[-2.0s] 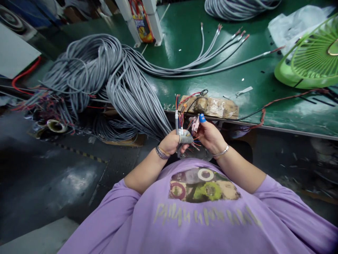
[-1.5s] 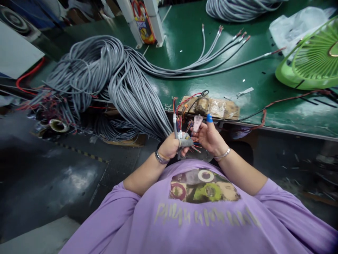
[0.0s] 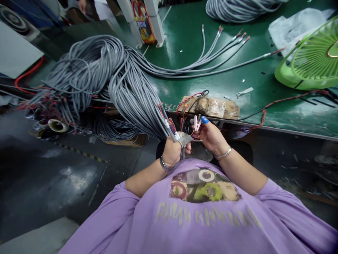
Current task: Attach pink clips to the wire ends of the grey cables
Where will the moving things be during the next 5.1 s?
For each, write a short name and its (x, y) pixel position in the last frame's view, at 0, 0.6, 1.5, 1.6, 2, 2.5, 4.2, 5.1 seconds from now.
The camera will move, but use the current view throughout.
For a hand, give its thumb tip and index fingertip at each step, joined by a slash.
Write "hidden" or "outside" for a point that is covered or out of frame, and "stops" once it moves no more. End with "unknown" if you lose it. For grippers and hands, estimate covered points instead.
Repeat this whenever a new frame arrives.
right hand: (202, 115)/(196, 123) (203, 110)/(194, 122) (204, 110)/(190, 122) (205, 110)/(191, 120) (208, 114)/(195, 124) (192, 138)/(193, 138) (206, 114)/(194, 125) (204, 112)/(191, 124)

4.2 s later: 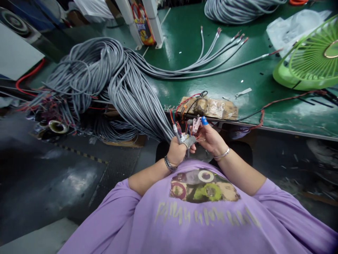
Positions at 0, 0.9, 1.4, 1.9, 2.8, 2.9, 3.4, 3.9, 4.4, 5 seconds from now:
bunch of grey cables with coloured wire ends: (177, 133) (172, 132) (172, 132) (174, 134) (171, 133) (172, 134) (170, 136) (172, 139) (169, 139) (167, 140)
left hand: (197, 137)/(193, 143) (191, 132)/(189, 138) (190, 132)/(189, 138) (191, 135)/(190, 141) (189, 138)/(188, 142) (190, 138)/(189, 142) (189, 142)/(188, 144) (190, 142)/(188, 145) (187, 140)/(186, 143) (184, 140)/(185, 142)
right hand: (205, 114)/(192, 126) (202, 113)/(190, 125) (204, 113)/(189, 122) (207, 113)/(193, 123) (196, 139)/(193, 137) (193, 140)/(193, 138) (189, 137)/(191, 140) (187, 139)/(189, 139) (187, 137)/(190, 138) (189, 137)/(194, 138)

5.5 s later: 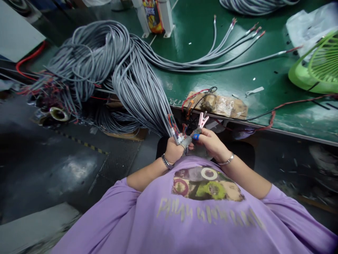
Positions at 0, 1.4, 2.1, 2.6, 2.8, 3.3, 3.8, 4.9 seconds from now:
left hand: (196, 139)/(191, 143) (190, 137)/(189, 141) (189, 137)/(189, 139) (191, 138)/(189, 141) (191, 139)/(190, 143) (192, 142)/(189, 145) (191, 142)/(188, 145) (191, 139)/(189, 142)
right hand: (192, 136)/(194, 136) (192, 135)/(193, 131) (197, 136)/(195, 136) (193, 137)/(195, 138) (194, 137)/(197, 139) (199, 133)/(197, 135) (199, 140)/(196, 136) (207, 122)/(201, 129)

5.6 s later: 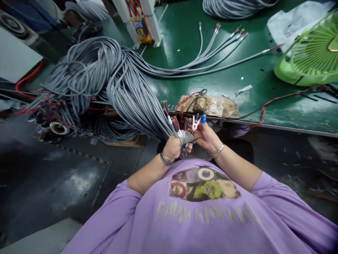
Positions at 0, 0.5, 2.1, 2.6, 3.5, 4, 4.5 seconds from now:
bunch of grey cables with coloured wire ends: (175, 128) (175, 128) (171, 134) (174, 135) (178, 139) (174, 136) (174, 139)
left hand: (195, 135)/(191, 140) (195, 136)/(192, 141) (192, 135)/(189, 138) (194, 134)/(193, 139) (196, 144)/(191, 147) (192, 139)/(191, 143) (192, 143)/(191, 145)
right hand: (202, 112)/(192, 123) (203, 112)/(192, 123) (200, 114)/(193, 122) (200, 113)/(189, 126) (195, 138)/(194, 139) (192, 139)/(193, 138) (188, 138)/(192, 140)

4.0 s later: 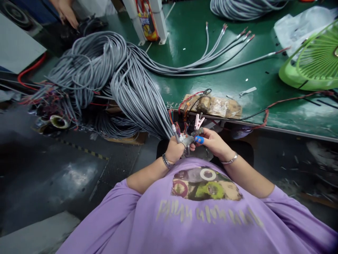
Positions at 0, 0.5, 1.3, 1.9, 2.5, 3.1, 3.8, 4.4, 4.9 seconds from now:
bunch of grey cables with coloured wire ends: (177, 134) (177, 136) (170, 134) (173, 136) (175, 126) (177, 126) (175, 130) (176, 133) (173, 132)
right hand: (195, 137)/(196, 137) (191, 135)/(194, 138) (193, 137)/(196, 137) (193, 133)/(198, 136) (206, 114)/(198, 125) (209, 110)/(196, 122) (208, 112)/(197, 122) (210, 111)/(197, 121) (206, 112)/(200, 123)

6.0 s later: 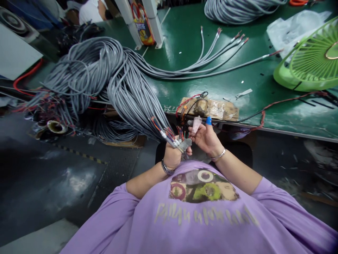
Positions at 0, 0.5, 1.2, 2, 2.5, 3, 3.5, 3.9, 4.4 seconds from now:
bunch of grey cables with coloured wire ends: (170, 138) (172, 134) (172, 135) (175, 140) (188, 149) (143, 154) (181, 145) (182, 143) (167, 136)
left hand: (190, 140)/(188, 143) (193, 134)/(191, 139) (192, 135)/(190, 141) (192, 147)/(190, 146) (197, 156)/(196, 154) (163, 148)/(166, 148) (197, 151)/(192, 155) (196, 151)/(189, 158) (185, 138)/(185, 145)
right hand: (207, 114)/(194, 125) (204, 114)/(191, 125) (207, 115)/(194, 124) (197, 143)/(194, 135) (193, 149)/(192, 146) (209, 140)/(210, 139) (195, 145)/(193, 142) (189, 143)/(190, 142) (189, 143)/(193, 146)

